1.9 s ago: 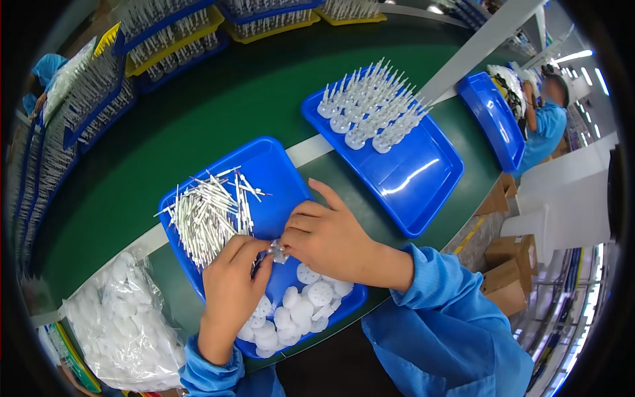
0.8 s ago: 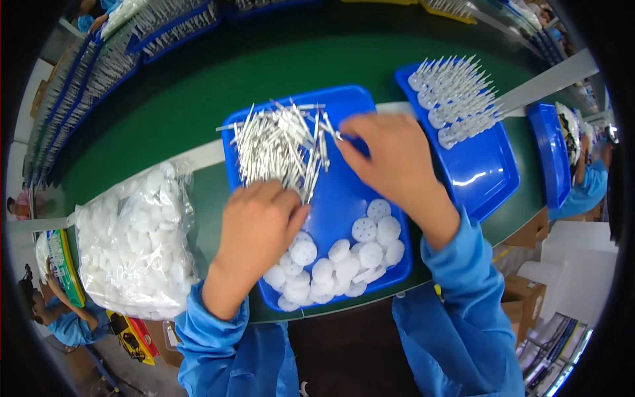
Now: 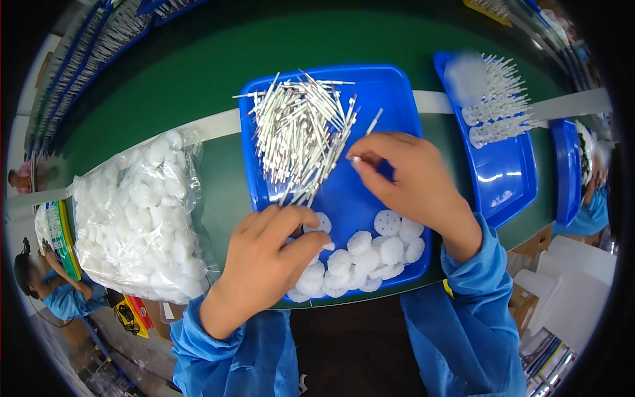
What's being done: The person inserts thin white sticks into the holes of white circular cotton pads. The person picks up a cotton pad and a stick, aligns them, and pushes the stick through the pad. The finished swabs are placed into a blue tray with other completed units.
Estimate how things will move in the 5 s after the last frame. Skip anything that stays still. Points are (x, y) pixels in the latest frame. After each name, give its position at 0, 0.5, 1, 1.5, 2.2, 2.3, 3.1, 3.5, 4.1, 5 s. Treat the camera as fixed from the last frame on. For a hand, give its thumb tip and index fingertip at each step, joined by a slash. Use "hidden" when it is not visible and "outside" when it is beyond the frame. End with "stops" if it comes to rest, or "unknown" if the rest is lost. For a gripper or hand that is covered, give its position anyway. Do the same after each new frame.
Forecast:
white perforated disc: hidden (330, 145) (328, 155) (320, 156) (329, 160) (329, 162) (346, 170) (352, 175) (357, 199) (315, 158)
thin white stick: (356, 160) (388, 162) (360, 174) (356, 168) (346, 156) (344, 155) hidden hidden hidden (342, 191)
left hand: (312, 253)/(320, 239) (322, 168)/(325, 161) (324, 172)/(315, 152) (318, 171)/(317, 133) (321, 179)/(326, 145) (322, 182)/(326, 147) (344, 186)/(349, 151) (343, 191)/(353, 159) (353, 211)/(370, 186) (316, 170)/(318, 141)
right hand: (365, 168)/(360, 159) (376, 172)/(378, 154) (360, 183)/(363, 163) (356, 179)/(360, 165) (355, 169)/(359, 155) (355, 171)/(354, 156) (358, 179)/(358, 150) (351, 189)/(355, 155) (373, 176)/(374, 170) (353, 179)/(352, 163)

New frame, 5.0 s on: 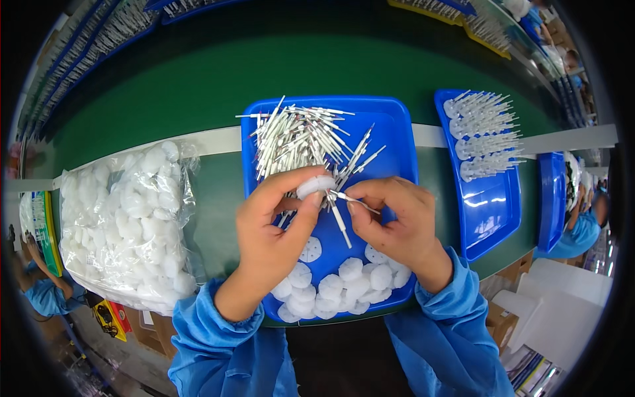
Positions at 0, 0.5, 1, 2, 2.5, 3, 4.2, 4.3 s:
white perforated disc: (316, 187) (317, 184) (323, 196) (340, 211) (348, 220) (312, 197) (316, 184) (315, 184)
thin white stick: (339, 220) (341, 209) hidden hidden hidden (327, 236) (332, 223) (331, 222)
thin white stick: (352, 200) (343, 193) (339, 190) hidden hidden (334, 233) (344, 216) (342, 216)
thin white stick: hidden hidden hidden hidden hidden (345, 165) (348, 195) (346, 195)
left hand: (315, 197)/(320, 170) (309, 197)/(318, 165) (317, 209)/(325, 179) (335, 224)/(347, 191) (345, 230)/(356, 202) (318, 206)/(322, 176) (315, 197)/(316, 165) (314, 196)/(315, 165)
right hand: (349, 207)/(351, 194) (345, 205)/(347, 190) (342, 198)/(349, 192) (342, 215)/(348, 185) (353, 215)/(355, 194) (368, 166)/(360, 159) (351, 206)/(350, 190) (351, 207)/(349, 191)

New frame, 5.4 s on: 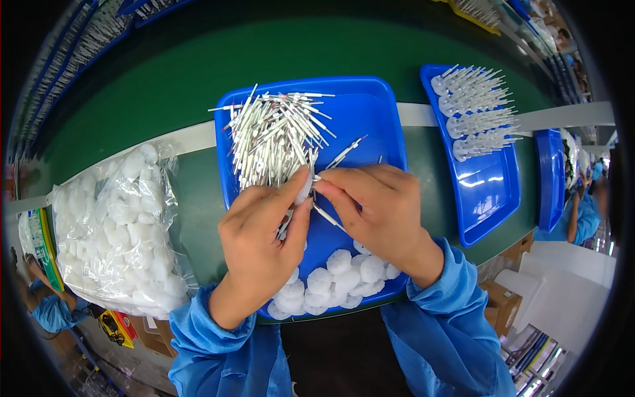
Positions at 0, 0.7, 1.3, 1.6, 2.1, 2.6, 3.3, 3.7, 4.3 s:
white perforated disc: (305, 187) (321, 200) (330, 211) (293, 197) (294, 182) (300, 180) (307, 184) (314, 198) (321, 205)
thin white stick: (327, 216) hidden hidden (311, 227) (299, 227) (311, 221) hidden hidden hidden
thin white stick: (317, 179) hidden hidden (321, 227) (318, 220) (329, 204) (334, 214) hidden hidden
thin white stick: (380, 161) (380, 161) (380, 161) (371, 186) (342, 190) (325, 182) (326, 177) hidden hidden
left hand: (304, 206)/(303, 171) (315, 215)/(323, 178) (323, 217)/(331, 184) (300, 211)/(306, 179) (293, 190)/(298, 152) (296, 198)/(301, 162) (312, 209)/(302, 170) (317, 216)/(317, 177) (315, 219)/(322, 186)
right hand: (321, 187)/(328, 178) (326, 209)/(328, 178) (333, 203)/(334, 186) (382, 188)/(377, 179) (334, 195)/(331, 181) (331, 201)/(331, 187) (327, 192)/(331, 178) (330, 206)/(328, 174) (329, 219)/(329, 180)

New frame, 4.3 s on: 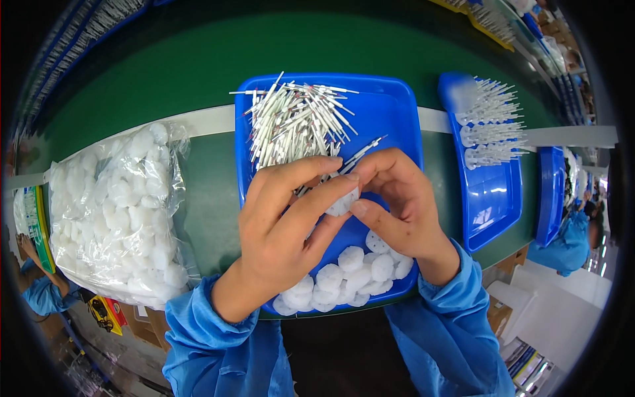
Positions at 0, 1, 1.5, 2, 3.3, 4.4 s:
white perforated disc: (341, 199) (295, 171) (316, 170) (328, 176) (342, 197) (348, 196)
thin white stick: hidden (308, 206) (317, 220) (332, 216) hidden hidden
thin white stick: hidden (313, 211) (324, 214) (338, 210) hidden hidden
thin white stick: hidden (332, 200) (330, 210) (343, 212) hidden hidden
thin white stick: hidden (368, 156) (357, 184) (344, 181) hidden hidden
left hand: (332, 213)/(347, 180) (292, 193)/(313, 139) (305, 190)/(313, 151) (314, 194)/(329, 163) (337, 216)/(344, 175) (321, 212)/(343, 166)
right hand: (347, 214)/(352, 175) (382, 174)/(376, 159) (358, 194)/(355, 174) (344, 193)/(355, 185) (357, 198)/(353, 177) (367, 207)/(364, 196)

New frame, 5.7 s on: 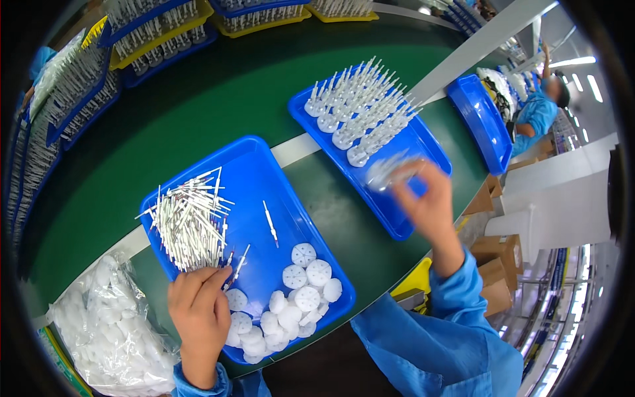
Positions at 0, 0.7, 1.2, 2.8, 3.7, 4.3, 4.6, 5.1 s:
white perforated disc: (380, 177) (406, 136) stops
white perforated disc: (235, 300) (237, 299) (198, 279) (211, 245) (216, 253) (228, 255) (225, 260) (243, 263)
thin white stick: hidden hidden (238, 271) (230, 238) hidden hidden hidden hidden
left hand: (218, 290)/(227, 271) (241, 313)/(245, 295) (205, 282)/(191, 258) (213, 253)/(207, 227) (233, 263)/(213, 237) (239, 266)/(222, 236) (239, 268)/(219, 240) (244, 270)/(231, 249)
right hand: (388, 184)/(392, 180) (397, 178)/(399, 172) (254, 256)/(249, 256) (236, 248)/(238, 238) (242, 251)/(226, 231) (244, 257)/(237, 239) (270, 250)/(260, 232) (252, 251)/(246, 243)

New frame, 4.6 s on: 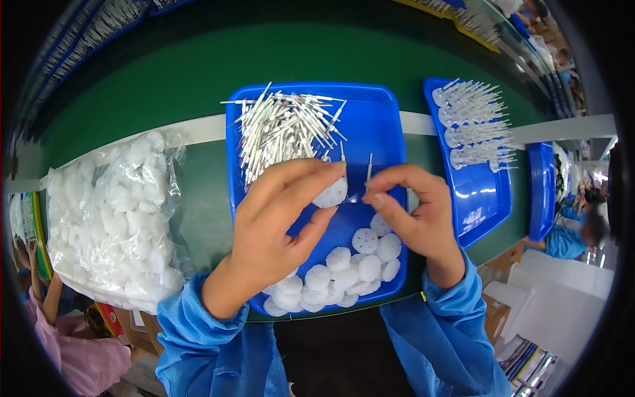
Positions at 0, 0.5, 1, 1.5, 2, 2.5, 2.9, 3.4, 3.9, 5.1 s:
white perforated disc: (330, 192) (343, 204) (319, 201) (303, 174) (302, 173) (312, 186) (318, 186) (328, 194) (329, 202) (300, 169)
thin white stick: hidden hidden (331, 229) (326, 213) (329, 199) hidden hidden hidden hidden (316, 204)
thin white stick: (369, 169) (369, 169) (355, 184) (332, 186) (331, 179) (330, 174) hidden hidden hidden (328, 189)
thin white stick: (342, 155) (342, 155) (342, 155) (342, 155) (342, 155) (342, 155) (342, 155) (342, 155) (342, 155) (330, 176)
left hand: (326, 208)/(339, 168) (329, 211)/(350, 183) (315, 205)/(324, 179) (303, 184)/(304, 148) (299, 185)/(308, 156) (308, 202)/(310, 168) (322, 209)/(323, 167) (321, 207)/(332, 176) (329, 224)/(339, 186) (296, 187)/(302, 155)
right hand: (364, 204)/(366, 181) (348, 196)/(346, 185) (373, 182)/(363, 172) (341, 196)/(333, 181) (336, 195)/(334, 183) (330, 187)/(335, 178) (342, 193)/(342, 162) (334, 200)/(338, 171) (358, 186)/(357, 180) (335, 195)/(334, 179)

